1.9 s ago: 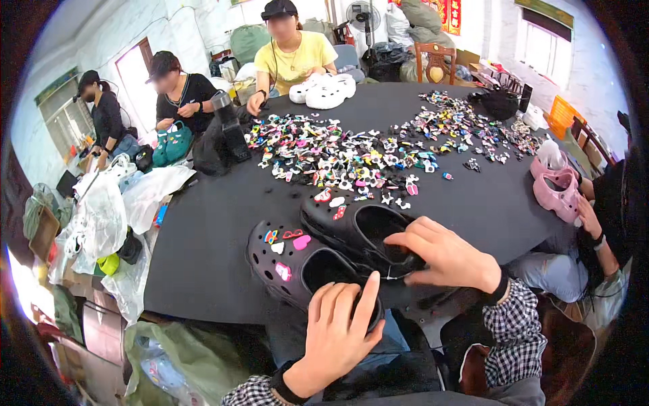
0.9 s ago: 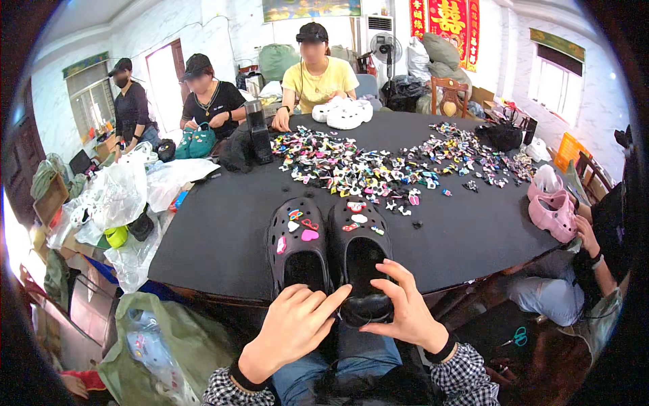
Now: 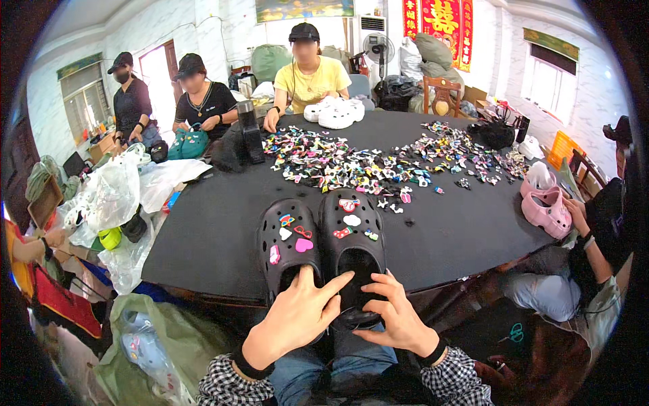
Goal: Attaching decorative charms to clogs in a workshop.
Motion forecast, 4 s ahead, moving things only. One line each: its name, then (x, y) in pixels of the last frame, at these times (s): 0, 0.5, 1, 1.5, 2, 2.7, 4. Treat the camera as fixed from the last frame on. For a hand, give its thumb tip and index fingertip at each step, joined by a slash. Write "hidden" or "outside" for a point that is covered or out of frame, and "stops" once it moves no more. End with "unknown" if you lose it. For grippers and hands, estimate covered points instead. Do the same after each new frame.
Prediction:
left hand: (342, 299)/(354, 270) (337, 296)/(342, 265) (345, 298)/(343, 267) (350, 298)/(345, 266) (351, 304)/(355, 272) (349, 306)/(346, 276) (347, 307)/(344, 283)
right hand: (356, 331)/(367, 305) (357, 336)/(362, 305) (376, 307)/(373, 302) (379, 204)/(371, 194) (380, 209)/(372, 204) (368, 232)/(362, 226) (365, 240)/(355, 233)

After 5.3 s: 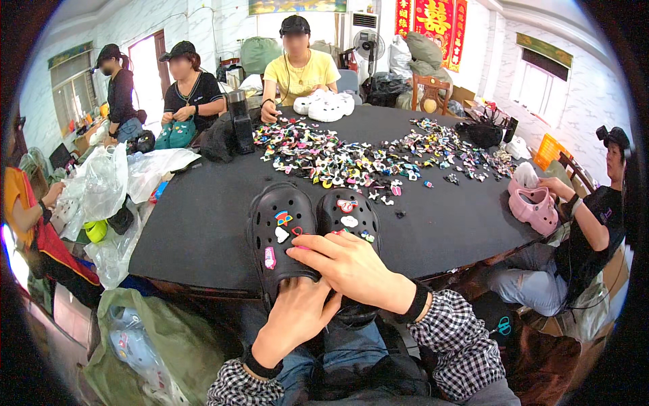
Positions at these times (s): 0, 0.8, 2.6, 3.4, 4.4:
small yellow and blue charm with black back: (401, 214) (401, 214) hidden (365, 205) (358, 221)
right hand: (324, 273)/(296, 250) (319, 271)/(302, 251) (391, 214)/(392, 211) (365, 212)/(364, 206) (361, 225)/(358, 219)

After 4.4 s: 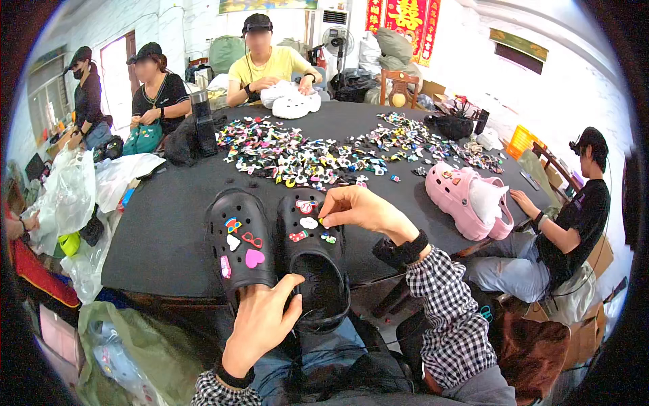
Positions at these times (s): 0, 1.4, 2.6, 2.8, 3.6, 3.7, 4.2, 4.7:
black clog with pink heart charm: (242, 254) (251, 255) (250, 258) (246, 256) (236, 254) (237, 256) (240, 260) (236, 265)
small yellow and blue charm with black back: (321, 220) (326, 212) hidden hidden (248, 226) (246, 227) (249, 234) (269, 215)
left hand: (299, 300)/(298, 281) (303, 285)/(304, 262) (290, 280)/(277, 235) (286, 283)/(276, 238) (264, 289)/(258, 257) (250, 291)/(247, 264) (241, 280)/(253, 270) (252, 274)/(256, 264)
right hand: (325, 224)/(322, 218) (325, 217)/(327, 212) (314, 241)/(313, 226) (314, 232)/(311, 217) (250, 235)/(251, 221) (249, 235)/(250, 221) (252, 242)/(251, 226) (266, 221)/(266, 211)

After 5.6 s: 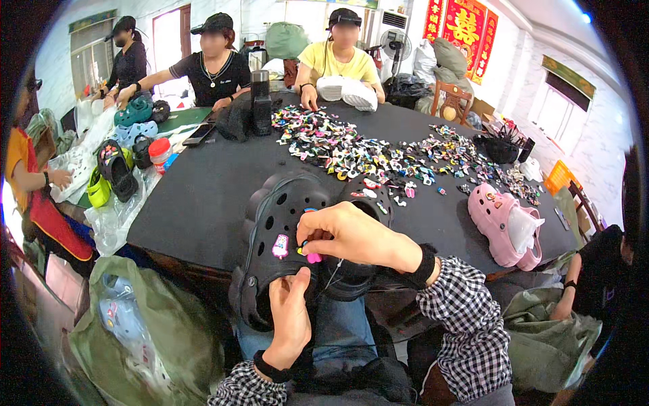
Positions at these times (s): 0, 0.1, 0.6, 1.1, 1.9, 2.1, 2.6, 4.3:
black clog with pink heart charm: (281, 249) (280, 250) (274, 253) (276, 255) (267, 253) stops
small yellow and blue charm with black back: (301, 249) (300, 250) (298, 242) (290, 213) (296, 220) (294, 219) hidden (286, 218)
left hand: (302, 270)/(296, 267) (301, 272)/(296, 267) (286, 262)/(290, 245) (300, 268)/(296, 244) (295, 263)/(295, 255) (292, 265)/(292, 263) (290, 265)/(293, 256) (290, 261)/(290, 248)
right hand: (308, 249)/(305, 239) (309, 251)/(306, 242) (306, 246)/(304, 234) (300, 216)/(294, 205) (303, 224)/(300, 214) (298, 219)/(297, 207) (305, 220)/(306, 213) (295, 221)/(287, 201)

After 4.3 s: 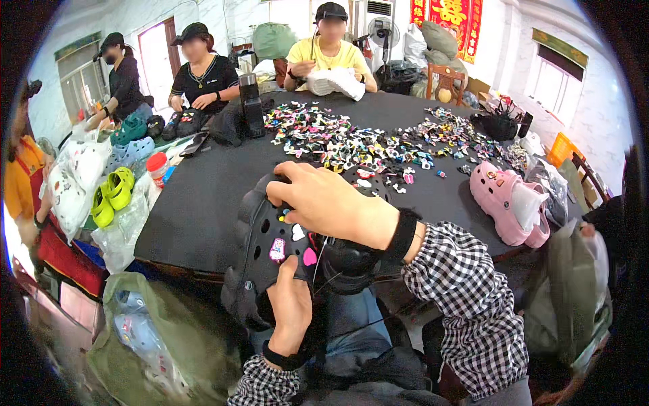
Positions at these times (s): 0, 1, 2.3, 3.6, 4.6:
black clog with pink heart charm: (271, 254) (266, 247) (257, 231) (252, 221) (251, 228)
black clog with baseball charm: (351, 248) (351, 248) (351, 248) (369, 222) (373, 231)
small yellow and blue charm with black back: (283, 216) (282, 188) hidden hidden hidden
left hand: (292, 259)/(291, 246) (288, 261)/(286, 257) (244, 234)/(260, 225) (257, 283)/(253, 254) (381, 268)/(376, 256)
right hand: (292, 219)/(282, 200) (286, 198)/(273, 189) (301, 278)/(280, 270) (344, 250)/(338, 242) (330, 325)/(316, 316)

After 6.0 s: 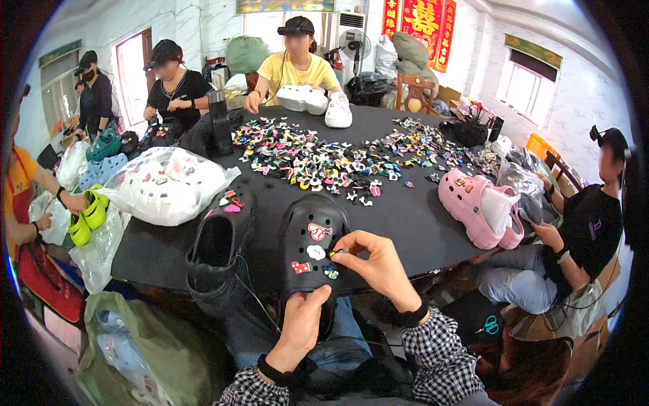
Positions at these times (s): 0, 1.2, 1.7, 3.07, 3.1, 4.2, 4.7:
black clog with baseball charm: (313, 259) (312, 261) (311, 263) (301, 264) stops
small yellow and blue charm with black back: (336, 254) (320, 258) (322, 259) hidden hidden hidden hidden
left hand: (325, 286)/(325, 272) (323, 283)/(329, 290) (325, 287)/(332, 286) (316, 290)/(316, 282) (317, 290)/(317, 282) (321, 290)/(321, 281) (323, 290)/(326, 285)
right hand: (336, 256)/(338, 249) (325, 261)/(330, 250) (326, 262)/(335, 242) (353, 195)/(346, 193) (353, 194)/(347, 192) (349, 190)/(347, 186) (355, 182)/(348, 175)

